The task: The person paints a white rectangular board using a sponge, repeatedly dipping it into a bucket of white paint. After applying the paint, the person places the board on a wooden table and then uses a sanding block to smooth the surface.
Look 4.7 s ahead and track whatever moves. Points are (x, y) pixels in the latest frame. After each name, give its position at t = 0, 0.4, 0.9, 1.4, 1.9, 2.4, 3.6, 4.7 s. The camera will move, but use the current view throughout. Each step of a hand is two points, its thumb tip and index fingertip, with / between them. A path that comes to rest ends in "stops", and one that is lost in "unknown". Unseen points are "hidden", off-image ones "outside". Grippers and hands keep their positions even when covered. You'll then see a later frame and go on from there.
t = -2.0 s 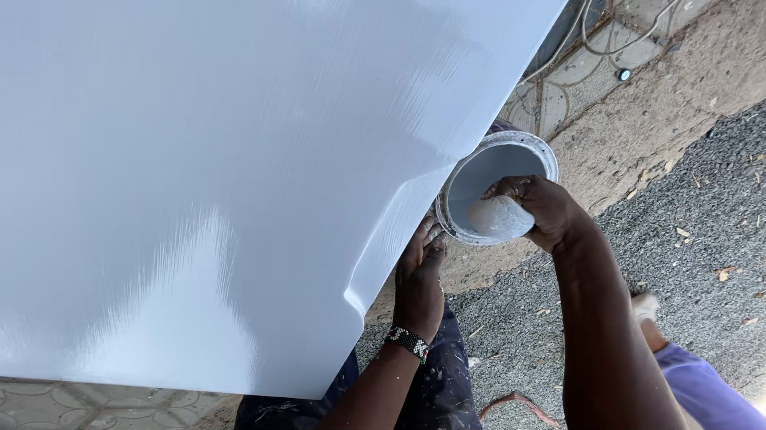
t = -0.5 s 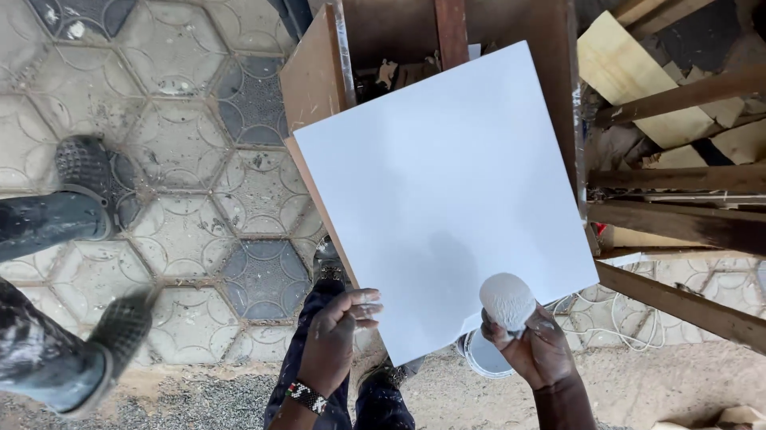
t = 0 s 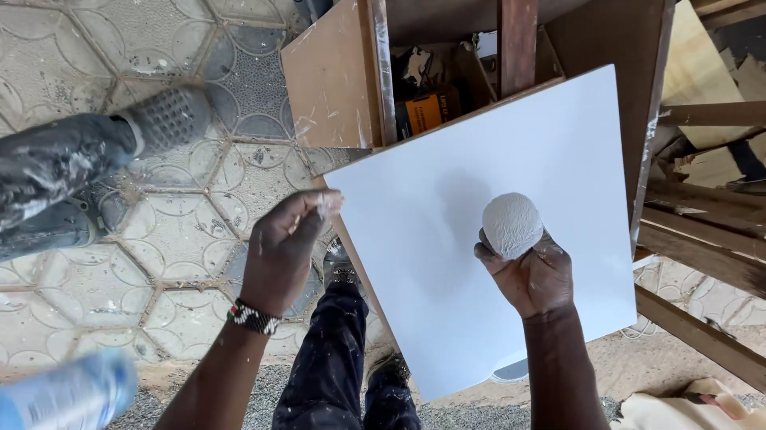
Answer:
paint-soaked yellow sponge: (512, 226) (527, 255) (522, 190) (511, 145) (417, 174) (640, 77) (294, 212) (281, 230)
left hand: (320, 220)/(342, 194) (377, 199)/(381, 205) (400, 101)/(414, 102) (405, 90)/(412, 120) (416, 78)/(415, 120) (419, 71)/(415, 123) (417, 76)/(415, 129) (209, 54)/(258, 79)
right hand: (535, 232)/(516, 214) (542, 259)/(525, 245) (544, 195)/(534, 177) (514, 137)/(528, 133) (408, 177)/(416, 174) (632, 69)/(652, 61) (290, 220)/(297, 227) (275, 219)/(282, 227)

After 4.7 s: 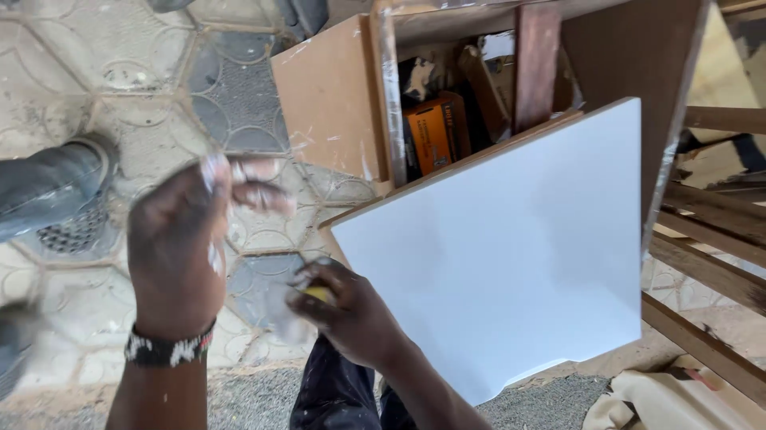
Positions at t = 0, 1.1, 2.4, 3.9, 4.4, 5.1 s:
paint-soaked yellow sponge: (297, 305) (525, 369) (502, 369) (607, 395) (545, 244) (402, 259)
left hand: (216, 163)/(266, 163) (521, 429)/(514, 410) (501, 387)/(494, 359) outside (370, 290)/(384, 276) (430, 156)/(437, 160)
right hand: (290, 296)/(296, 297) (523, 373)/(528, 360) (510, 364)/(502, 359) (625, 400)/(602, 365) (564, 234)/(563, 237) (411, 266)/(412, 263)

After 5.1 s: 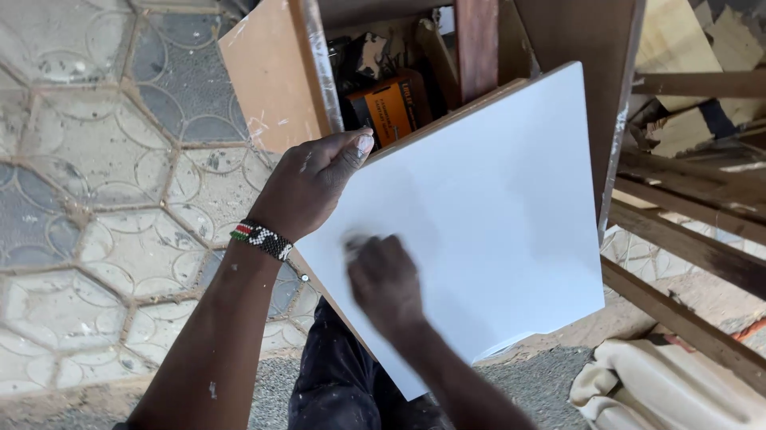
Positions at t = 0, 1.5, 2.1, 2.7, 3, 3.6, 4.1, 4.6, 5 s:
paint-soaked yellow sponge: (357, 246) (426, 212) (347, 270) (293, 291) (602, 132) (517, 162) (269, 285) (465, 358) (554, 415)
left hand: (360, 138)/(374, 142) (371, 147)/(383, 122) (370, 139)/(383, 110) (381, 118)/(380, 152) (368, 146)/(374, 122) (365, 144)/(368, 125) (345, 108)/(366, 140) (429, 343)/(433, 326) outside
right hand: (365, 252)/(367, 249) (428, 219)/(435, 218) (354, 287)/(352, 272) (311, 289)/(317, 292) (588, 134)/(591, 138) (499, 167)/(496, 173) (273, 288)/(283, 297) (468, 362)/(469, 344) (556, 418)/(555, 400)

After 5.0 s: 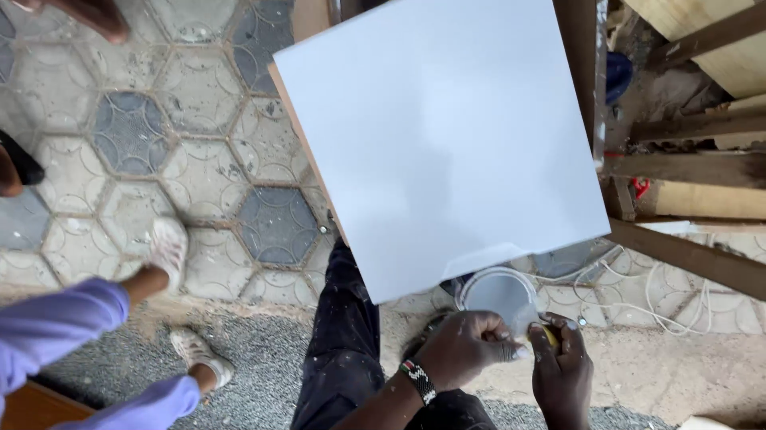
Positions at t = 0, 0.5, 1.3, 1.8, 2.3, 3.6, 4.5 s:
paint-soaked yellow sponge: (535, 328) (493, 300) (488, 299) (485, 309) (492, 295) (484, 301) (480, 304)
left hand: (520, 348)/(502, 349) (474, 345)/(474, 333) (461, 315)/(455, 299) (459, 313)/(457, 299) (459, 309)/(458, 296) (459, 296)/(460, 287) (462, 292)/(464, 284)
right hand: (535, 326)/(540, 316) (494, 303)/(497, 306) (498, 294)/(493, 292) (492, 302)/(489, 299) (492, 300)/(494, 293) (494, 302)/(497, 296) (489, 301)/(487, 297)

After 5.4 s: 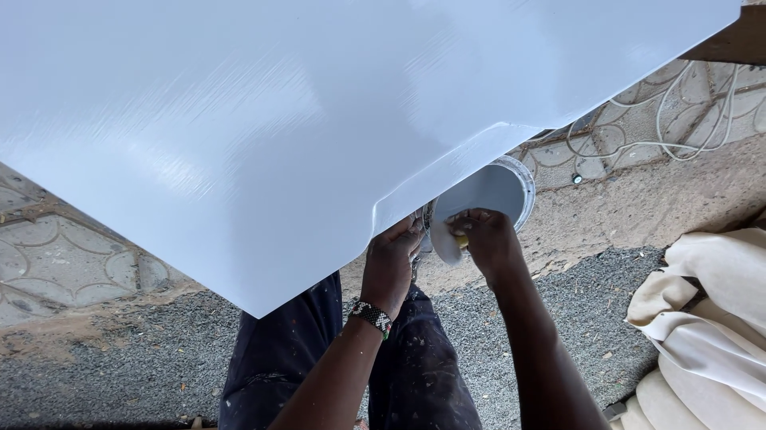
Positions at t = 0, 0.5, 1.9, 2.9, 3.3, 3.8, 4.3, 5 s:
paint-soaked yellow sponge: (448, 240) (464, 181) (456, 220) outside outside outside outside outside
left hand: (420, 231)/(418, 214) (417, 223)/(416, 206) (414, 229)/(416, 211) outside unknown
right hand: (456, 224)/(447, 222) (461, 188)/(467, 183) (463, 208)/(454, 209) outside outside unknown

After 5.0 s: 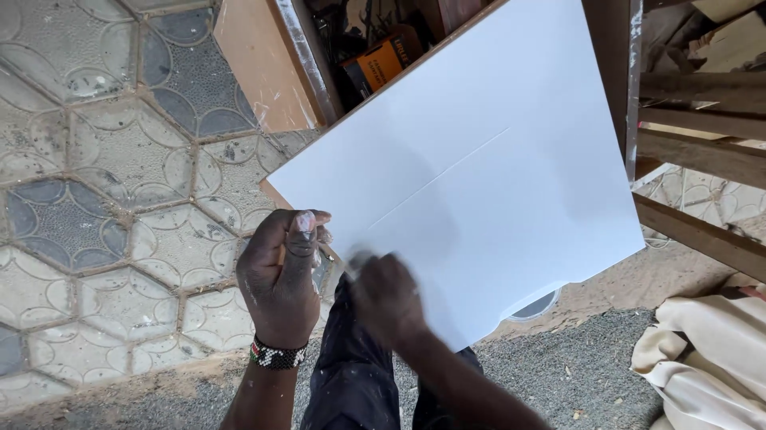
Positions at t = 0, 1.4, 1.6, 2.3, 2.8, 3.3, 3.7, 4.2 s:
paint-soaked yellow sponge: (360, 264) (375, 253) (571, 117) (617, 80) (396, 216) (405, 198) (363, 300) (546, 336)
left hand: (297, 219)/(323, 221) (297, 215)/(298, 191) (288, 218)/(290, 196) (285, 194)/(291, 174) (302, 178)/(302, 156) (279, 176)/(281, 159) (282, 231)/(288, 204) (550, 418)/(552, 407)
right hand: (365, 277)/(363, 276) (380, 264)/(389, 256) (558, 107)/(583, 106) (607, 77)/(611, 86) (409, 217)/(408, 225) (406, 203)/(414, 205) (365, 307)/(364, 297) (549, 334)/(554, 326)

